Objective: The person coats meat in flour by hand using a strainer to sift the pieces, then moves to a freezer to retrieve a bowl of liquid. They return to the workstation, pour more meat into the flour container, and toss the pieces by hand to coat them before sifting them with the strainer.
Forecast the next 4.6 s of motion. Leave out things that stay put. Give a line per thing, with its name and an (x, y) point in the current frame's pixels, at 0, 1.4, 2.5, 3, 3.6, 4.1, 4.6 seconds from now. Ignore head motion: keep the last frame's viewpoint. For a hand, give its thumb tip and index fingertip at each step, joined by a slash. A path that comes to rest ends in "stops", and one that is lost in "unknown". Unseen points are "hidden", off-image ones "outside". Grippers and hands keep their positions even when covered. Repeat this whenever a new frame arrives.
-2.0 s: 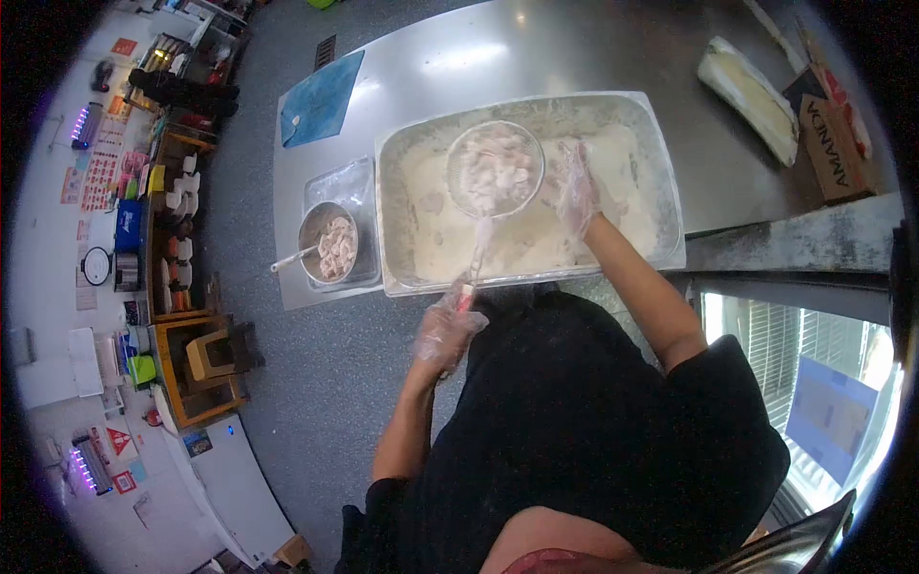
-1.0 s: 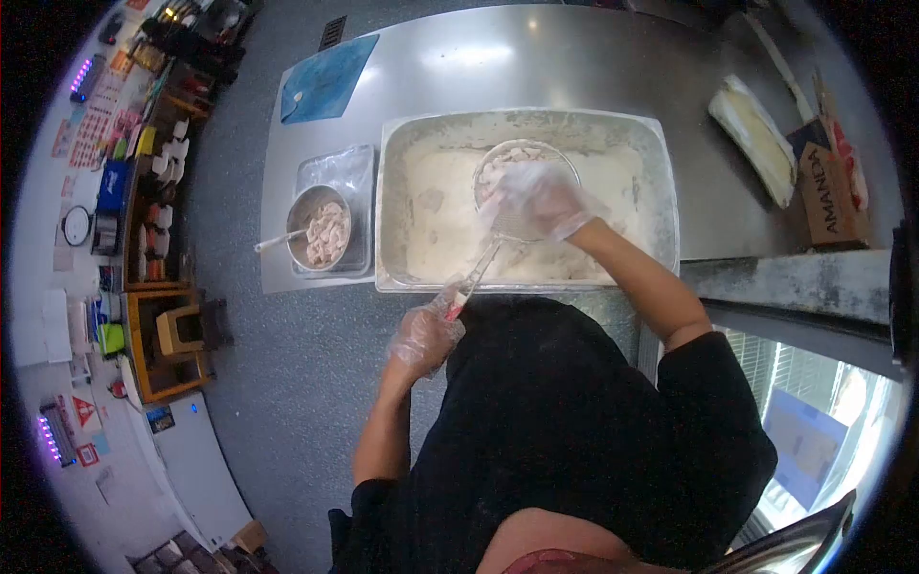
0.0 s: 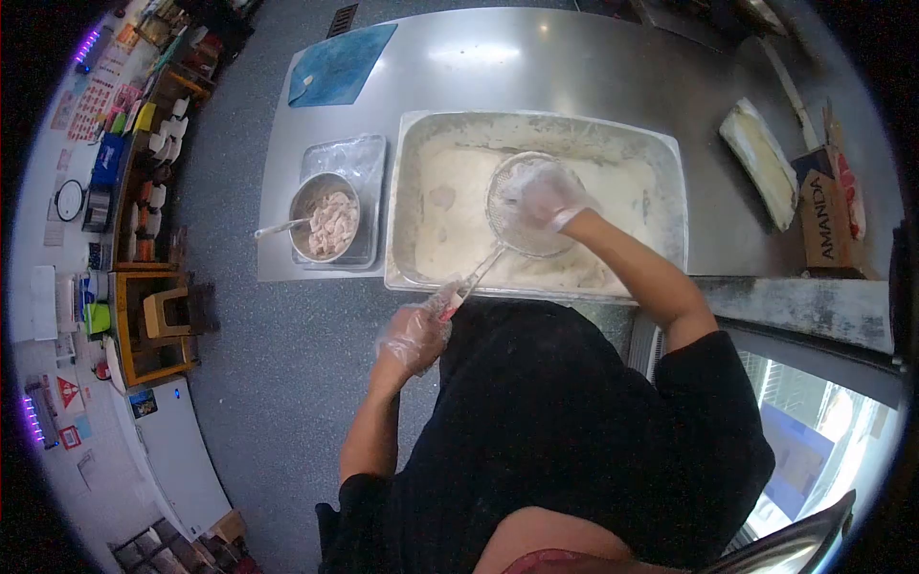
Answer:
wire mesh strainer with red handle: (520, 225) (477, 227) (472, 215) (474, 216) (463, 211) (443, 159) (435, 159)
first batch of floured meat pieces: (517, 194) (525, 180) (329, 217) stops
left hand: (440, 318)/(452, 280) (376, 292)/(373, 282) (381, 290)/(387, 274) (395, 293)/(389, 276) (384, 288)/(383, 288) (357, 258)/(360, 231) (363, 256)/(358, 233)
right hand: (511, 207)/(519, 189) (501, 190)/(494, 179) (415, 157)/(424, 153) (482, 208)/(490, 205) (378, 175)/(391, 167) (480, 217)/(490, 208) (467, 198)/(464, 186)

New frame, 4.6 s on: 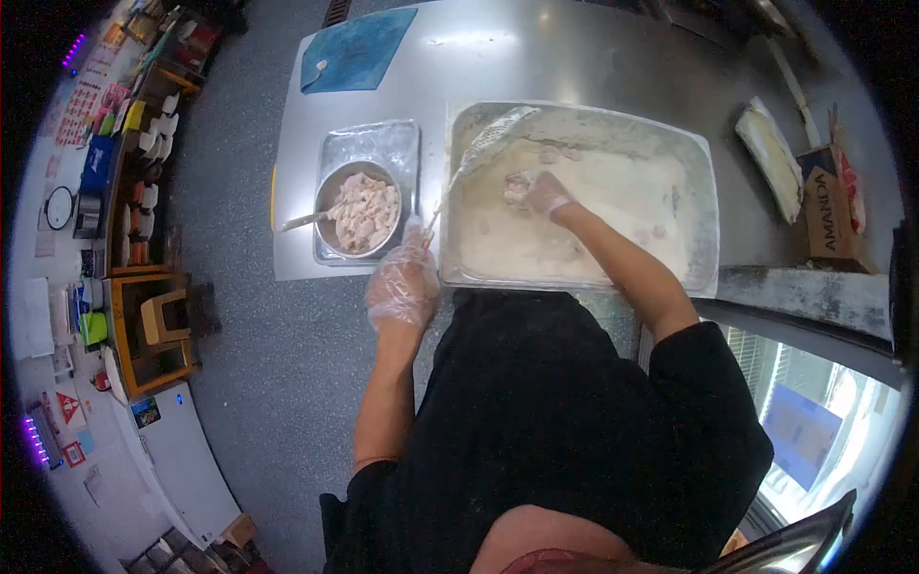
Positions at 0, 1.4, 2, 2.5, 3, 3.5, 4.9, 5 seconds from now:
wire mesh strainer with red handle: (481, 149) (504, 184) (504, 184) (504, 184) (495, 179) (472, 184) (490, 185) (492, 183)
left hand: (423, 251)/(413, 226) (541, 231)/(531, 207) (574, 197)/(573, 192) (561, 208)/(562, 182) (479, 265)/(462, 257) (447, 292)/(436, 277) (455, 274)/(442, 255) (465, 271)/(450, 252)
right hand: (513, 190)/(508, 177) (587, 183)/(581, 168) (622, 186)/(612, 174) (599, 202)/(609, 188) (566, 163)/(563, 155) (565, 160)/(560, 161) (568, 249)/(564, 232) (570, 248)/(568, 235)

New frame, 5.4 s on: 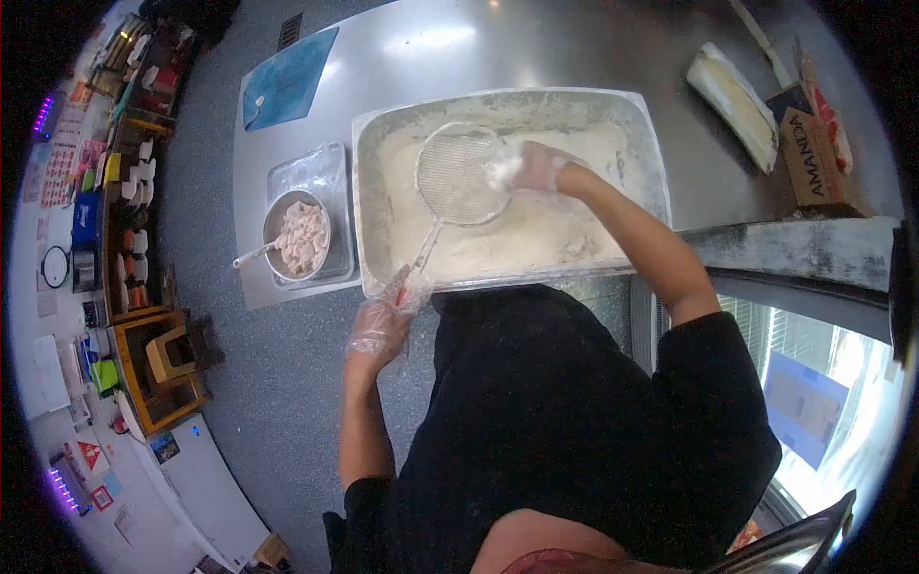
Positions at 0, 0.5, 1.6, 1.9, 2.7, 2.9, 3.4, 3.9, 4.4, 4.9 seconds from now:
wire mesh strainer with red handle: (454, 195) (441, 191) (468, 183) (477, 190) (500, 189) (507, 191) (487, 186) (477, 186) (461, 185) (442, 186)
second batch of floured meat pieces: (501, 171) (451, 167) (448, 167) (481, 175) (489, 166) (492, 165) (502, 170) (489, 162) (468, 167) (431, 167)
left hand: (412, 296)/(404, 268) (426, 299)/(419, 275) (437, 303)/(424, 275) (440, 309)/(431, 284) (476, 312)/(459, 275) (488, 315)/(465, 278) (483, 318)/(460, 280) (474, 309)/(451, 277) (445, 313)/(425, 276) (441, 314)/(423, 280)
right hand: (507, 185)/(517, 167) (519, 189)/(524, 178) (541, 234)/(558, 221) (582, 211)/(587, 215) (543, 150)/(553, 127) (568, 143)/(548, 141) (579, 138)/(557, 126) (569, 151)/(566, 157) (486, 241)/(505, 235) (528, 237)/(516, 232)

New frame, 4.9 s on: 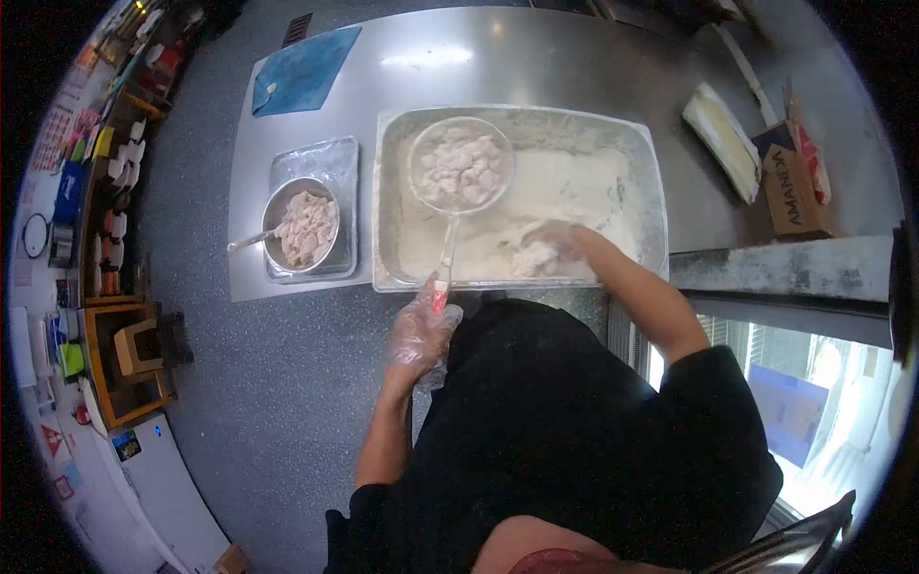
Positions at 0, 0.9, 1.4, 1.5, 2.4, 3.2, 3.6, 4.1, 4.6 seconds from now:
wire mesh strainer with red handle: (459, 189) (462, 188) (464, 200) (477, 195) (460, 195) (497, 196) (520, 194) (505, 186) (524, 200)
second batch of floured meat pieces: (462, 166) (464, 164) (468, 174) (466, 169) (462, 169) (504, 171) (520, 167) (512, 163) (526, 173)
left hand: (460, 311)/(439, 277) (457, 310)/(431, 282) (466, 319)/(444, 295) (470, 314)/(448, 288) (464, 318)/(443, 290) (486, 317)/(466, 286) (505, 313)/(484, 282) (493, 313)/(474, 278) (495, 319)/(474, 285)
right hand: (534, 247)/(523, 242) (464, 207)/(466, 204) (495, 255)/(479, 246) (499, 255)/(477, 251) (540, 260)/(522, 259) (562, 201)/(554, 183) (563, 152)/(561, 144) (591, 153)/(567, 146) (596, 149)/(555, 147)

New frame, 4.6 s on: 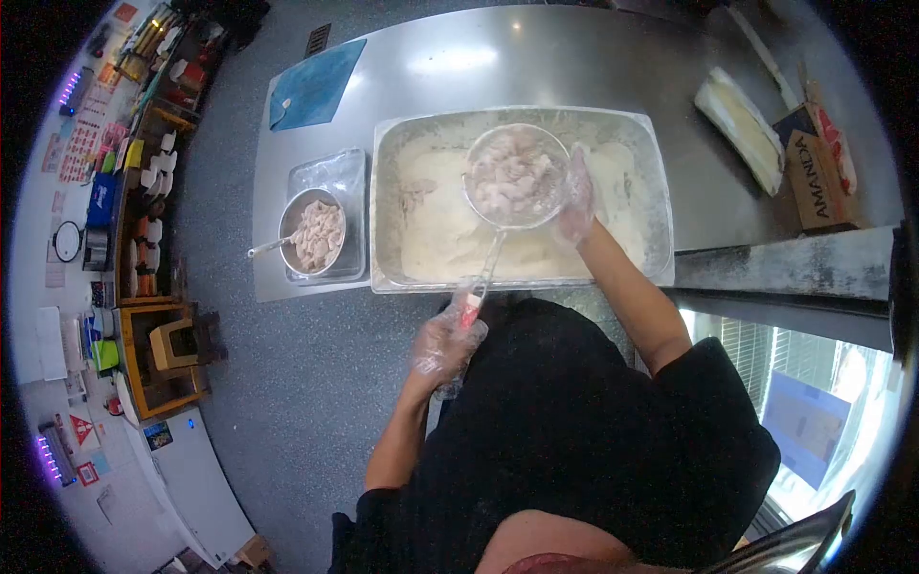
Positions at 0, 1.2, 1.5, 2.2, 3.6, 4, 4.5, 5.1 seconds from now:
wire mesh strainer with red handle: (510, 201) (402, 202) (282, 240) (260, 257) (251, 251) (245, 253) (257, 250) (258, 246)
second batch of floured meat pieces: (513, 174) (413, 166) (289, 208) (301, 225) (336, 242) stops
left hand: (481, 320)/(464, 287) (371, 330)/(368, 299) (291, 352)/(281, 330) (271, 355)/(270, 348) (262, 347)/(253, 320) (260, 345)/(254, 321) (265, 344)/(259, 319) (264, 347)/(261, 334)
right hand: (582, 143)/(545, 145) (411, 179)/(400, 153) (279, 230)/(268, 199) (303, 232)/(310, 226) (260, 227)/(260, 207) (274, 245)/(286, 227) (301, 218)/(299, 219) (326, 197)/(319, 194)

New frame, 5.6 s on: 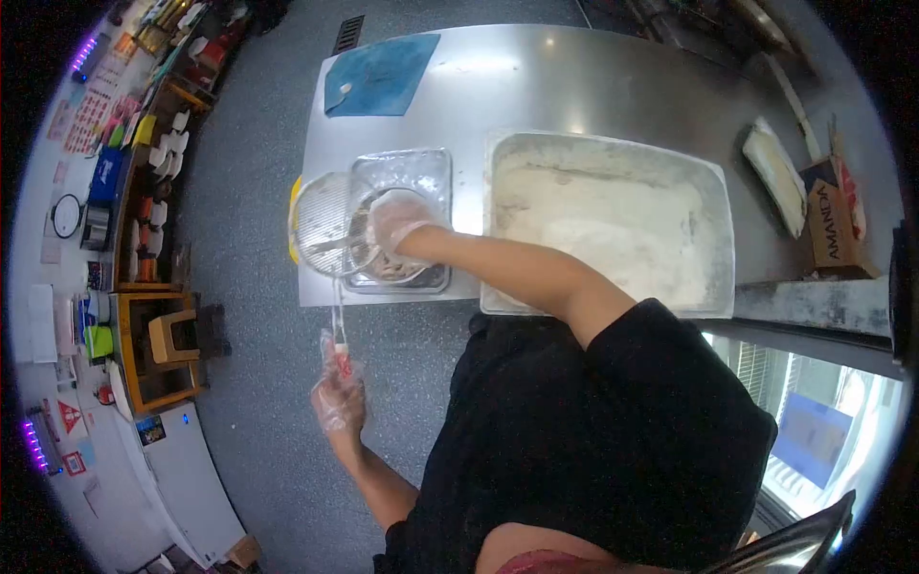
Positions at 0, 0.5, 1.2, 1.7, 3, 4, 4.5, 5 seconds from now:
wire mesh strainer with red handle: (337, 247) (356, 232) (535, 204) (562, 213) (579, 214) (584, 215) (588, 221) (583, 215)
left hand: (352, 366)/(329, 336) (380, 359)/(347, 333) (490, 322)/(480, 284) (541, 324)/(523, 290) (554, 321)/(538, 286) (555, 321)/(539, 286) (556, 325)/(538, 292) (564, 326)/(544, 295)
right hand: (393, 230)/(393, 223) (537, 190)/(543, 176) (602, 238)/(597, 232) (631, 226)/(636, 196) (604, 262)/(609, 257) (642, 305)/(643, 296) (633, 237)/(618, 231) (633, 231)/(650, 208)

